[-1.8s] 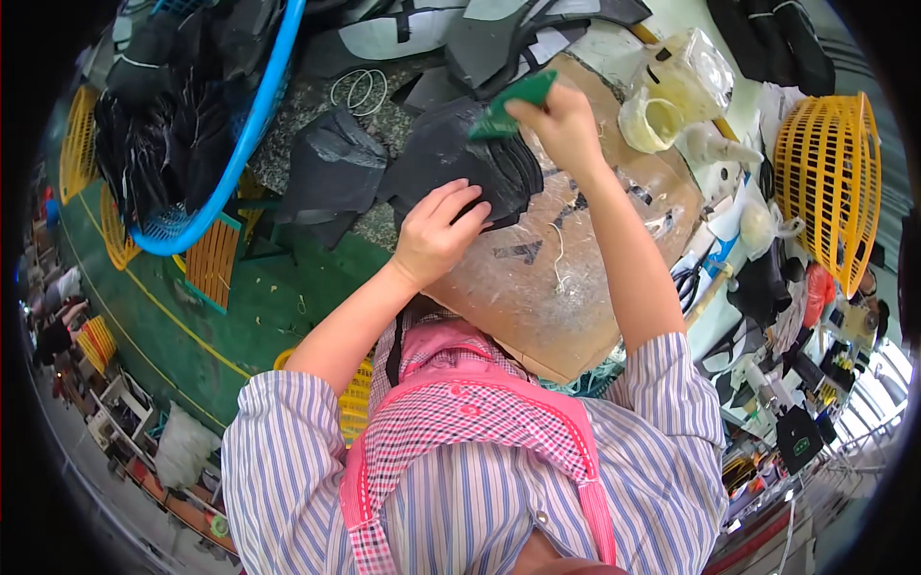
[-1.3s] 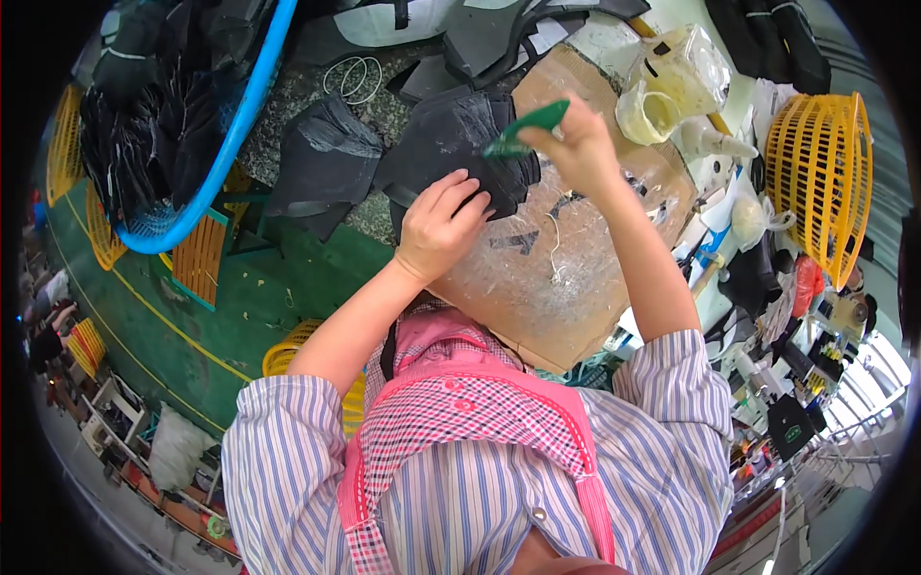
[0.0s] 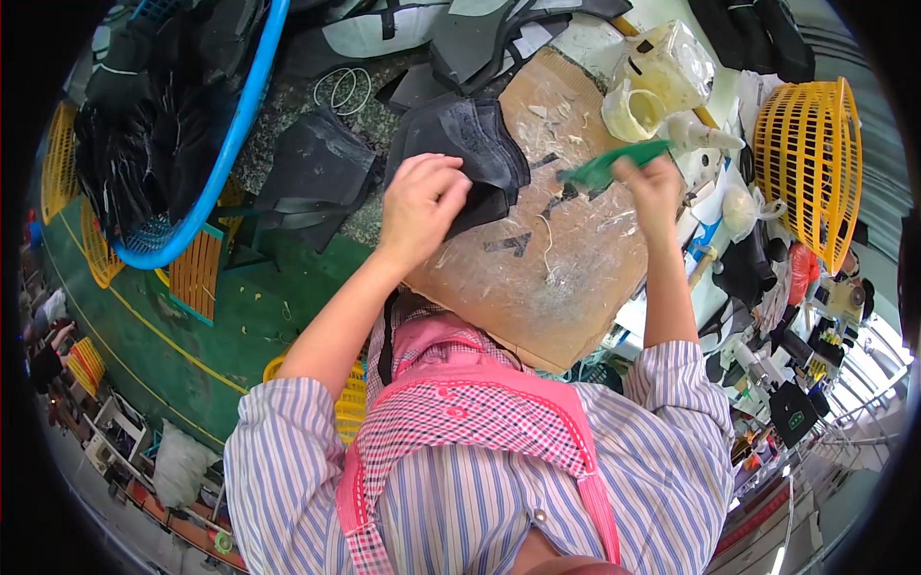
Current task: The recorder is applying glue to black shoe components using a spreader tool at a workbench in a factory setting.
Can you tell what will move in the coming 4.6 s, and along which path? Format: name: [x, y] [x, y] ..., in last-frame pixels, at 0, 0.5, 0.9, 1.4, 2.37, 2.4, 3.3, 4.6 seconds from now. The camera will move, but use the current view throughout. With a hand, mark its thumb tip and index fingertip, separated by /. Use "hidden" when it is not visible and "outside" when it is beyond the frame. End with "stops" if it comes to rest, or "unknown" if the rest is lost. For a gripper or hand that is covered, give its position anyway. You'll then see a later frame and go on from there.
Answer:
green glue spreader: [613, 165] [675, 129] [512, 212] [598, 128] [551, 201] [574, 186] [500, 111] [587, 125]
black shoe panel: [453, 151] [405, 162] [416, 159] [436, 151] [442, 170] [442, 168] [322, 168] [322, 168]
left hand: [459, 180]/[457, 177] [360, 128]/[370, 130] [359, 115]/[362, 121] [405, 81]/[423, 109] [413, 163]/[422, 145] [411, 163]/[419, 144] [461, 220]/[464, 195] [444, 141]/[438, 129]
right hand: [608, 163]/[609, 157] [684, 128]/[681, 131] [510, 211]/[512, 197] [607, 120]/[599, 109] [555, 182]/[553, 171] [581, 175]/[580, 164] [502, 119]/[505, 110] [594, 121]/[592, 123]

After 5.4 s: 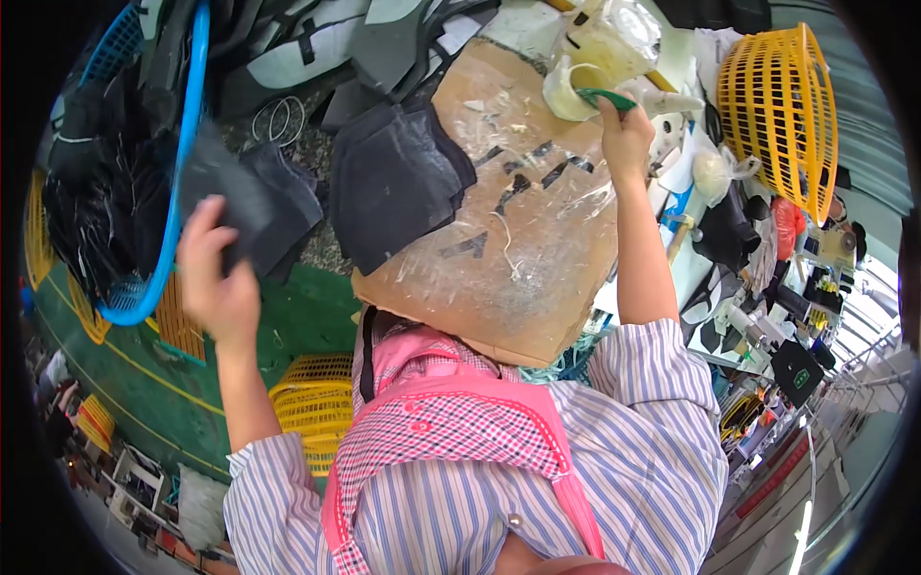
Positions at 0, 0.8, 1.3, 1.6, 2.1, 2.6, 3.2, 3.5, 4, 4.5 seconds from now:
green glue spreader: [606, 99] [485, 177] [601, 123] [645, 97] [577, 94] [468, 182] [636, 110] [447, 90] [619, 86] [464, 225]
black shoe panel: [230, 194] [245, 227] [245, 227] [245, 227] [245, 227] [245, 227] hidden hidden hidden hidden
black shoe panel: [394, 184] [394, 184] [394, 184] [335, 184] [370, 176] [393, 182] [252, 206] stops
left hand: [247, 242]/[228, 236] [412, 237]/[409, 212] [408, 229]/[406, 206] [276, 179]/[282, 176] [326, 142]/[331, 130] [371, 169]/[364, 155] [305, 231]/[289, 209] [422, 221]/[411, 186] [357, 164]/[361, 164] [317, 139]/[326, 123]
right hand: [614, 95]/[614, 97] [474, 167]/[470, 159] [596, 130]/[592, 125] [640, 91]/[636, 99] [583, 98]/[577, 91] [470, 172]/[467, 164] [636, 101]/[633, 101] [453, 93]/[453, 86] [611, 96]/[617, 97] [467, 221]/[456, 209]

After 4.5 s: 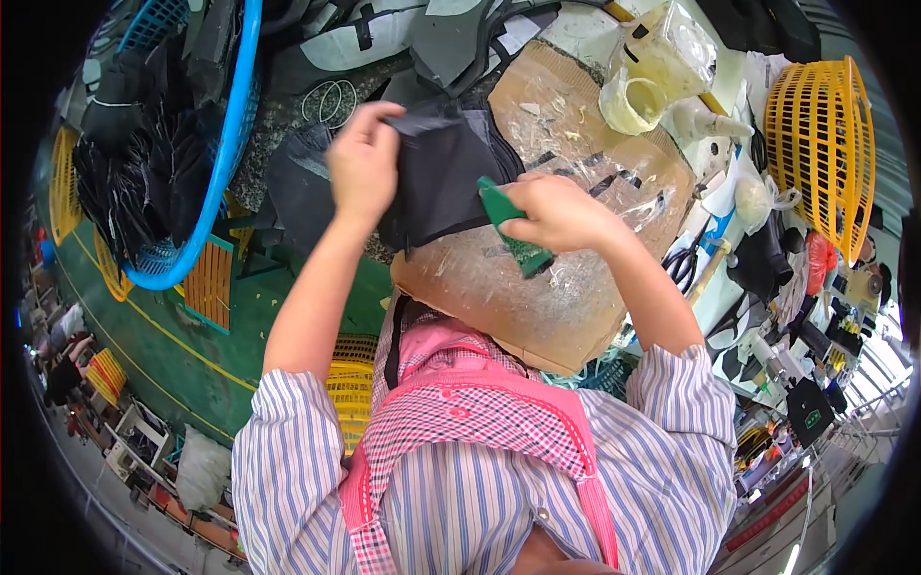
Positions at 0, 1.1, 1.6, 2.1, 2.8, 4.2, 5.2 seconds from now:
green glue spreader: [512, 226] [519, 139] [504, 162] [531, 103] [691, 122] [536, 214] [515, 117]
black shoe panel: [435, 172] [449, 178] [438, 184] [304, 145] [303, 182] [303, 182] hidden
black shoe panel: hidden hidden hidden [447, 174] [404, 153] [452, 178] [313, 182]
left hand: [374, 124]/[385, 110] [417, 154]/[422, 143] [419, 159]/[426, 145] [318, 209]/[314, 184] [373, 139]/[375, 144] [433, 177]/[435, 128] [445, 241]/[447, 199]
right hand: [516, 222]/[505, 209] [526, 159]/[523, 154] [509, 164]/[511, 161] [535, 110]/[533, 105] [690, 123]/[691, 121] [540, 207]/[535, 202] [520, 134]/[523, 123]

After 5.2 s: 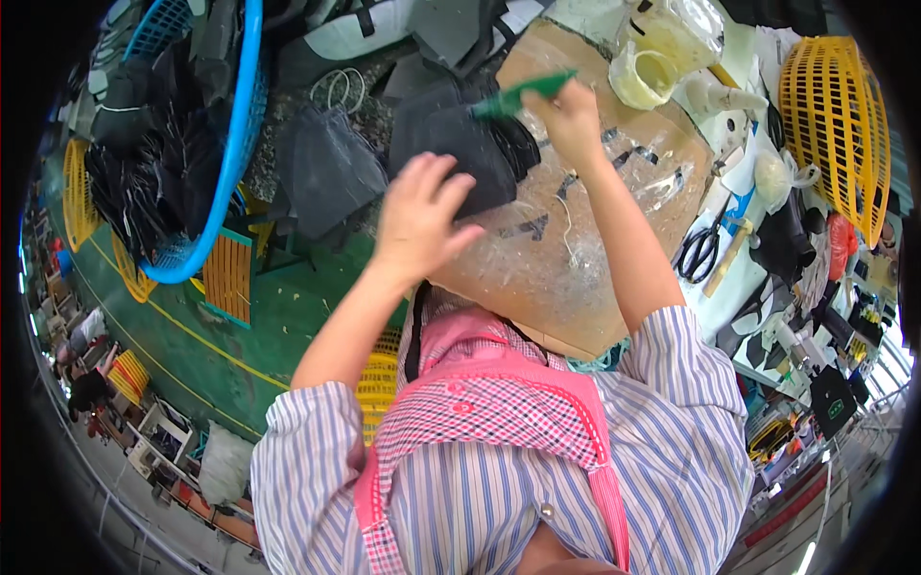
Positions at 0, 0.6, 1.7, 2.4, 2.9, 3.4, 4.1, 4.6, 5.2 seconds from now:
green glue spreader: [521, 95] [706, 97] [510, 107] [576, 103] [553, 167] [703, 111] [502, 175] [606, 82] [555, 107]
black shoe panel: [449, 147] [434, 138] [458, 153] [325, 144] [309, 167] stops
left hand: [457, 222]/[456, 179] [395, 125]/[408, 129] [436, 120]/[423, 119] [330, 175]/[324, 142] [463, 193]/[462, 161] [375, 126]/[377, 117] [407, 161]/[399, 149] [433, 124]/[418, 125] [440, 117]/[426, 116]
right hand: [527, 111]/[529, 101] [705, 95]/[702, 95] [528, 103]/[524, 99] [569, 108]/[563, 99] [555, 163]/[548, 154] [707, 106]/[702, 107] [494, 178]/[484, 164] [610, 79]/[606, 84] [549, 113]/[547, 104]

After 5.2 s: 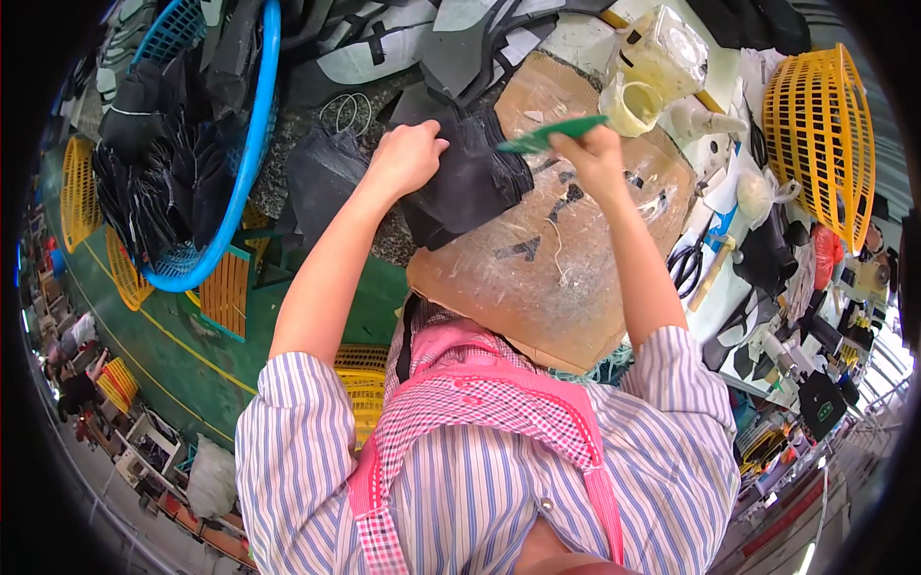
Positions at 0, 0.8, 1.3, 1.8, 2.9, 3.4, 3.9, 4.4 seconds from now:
green glue spreader: [551, 135] [665, 138] [598, 120] [515, 144] [672, 142] [515, 145] [602, 165] [551, 215]
black shoe panel: [463, 175] [451, 177] [334, 188] [334, 188] [334, 188] [334, 188] [334, 188] hidden
black shoe panel: hidden hidden [452, 161] [452, 161] [462, 168] [473, 184] [470, 212] [329, 184]
left hand: [444, 142]/[430, 140] [412, 178]/[404, 160] [466, 216]/[462, 184] [464, 203]/[464, 184] [380, 141]/[375, 112] [455, 173]/[445, 135] [436, 206]/[417, 196] [475, 228]/[476, 195]
right hand: [546, 141]/[544, 132] [661, 140]/[663, 137] [604, 118]/[600, 113] [507, 147]/[515, 133] [680, 143]/[676, 140] [528, 147]/[528, 135] [597, 167]/[595, 159] [564, 209]/[550, 196]

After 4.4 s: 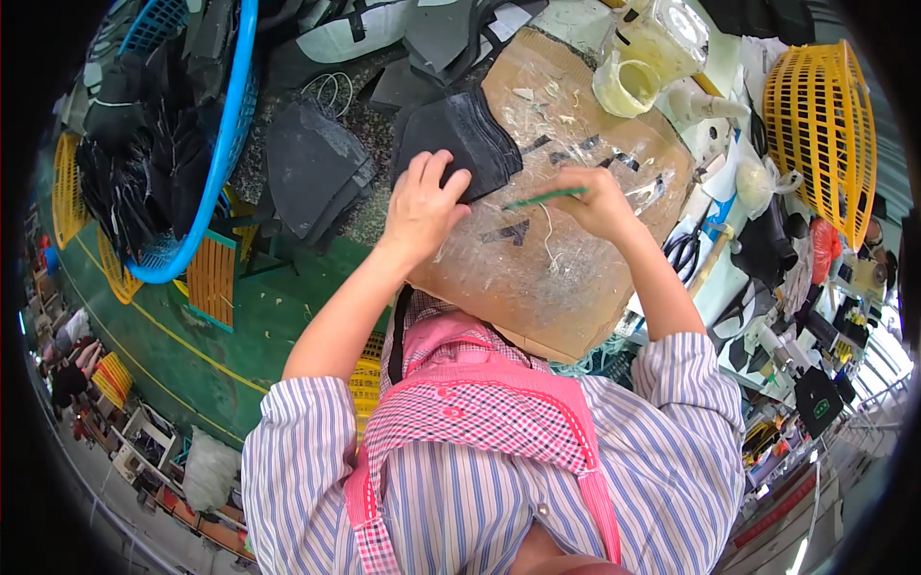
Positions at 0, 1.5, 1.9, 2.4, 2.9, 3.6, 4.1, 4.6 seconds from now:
green glue spreader: [545, 198] [524, 157] [587, 186] [682, 118] [523, 142] [686, 103] [519, 180] [553, 108]
black shoe panel: [453, 144] [458, 172] [458, 173] [310, 160] stops
black shoe panel: hidden hidden hidden [451, 146] [451, 146] [460, 140] [433, 151] [454, 151]
left hand: [464, 210]/[466, 176] [449, 159]/[438, 128] [440, 172]/[425, 162] [432, 209]/[419, 176] [473, 205]/[471, 173] [458, 168]/[454, 164] [361, 97]/[368, 78] [442, 103]/[433, 104]
right hand: [559, 193]/[545, 179] [536, 152]/[533, 146] [596, 179]/[595, 175] [681, 109]/[678, 107] [532, 133]/[529, 129] [685, 109]/[685, 108] [526, 188]/[520, 174] [559, 107]/[552, 102]

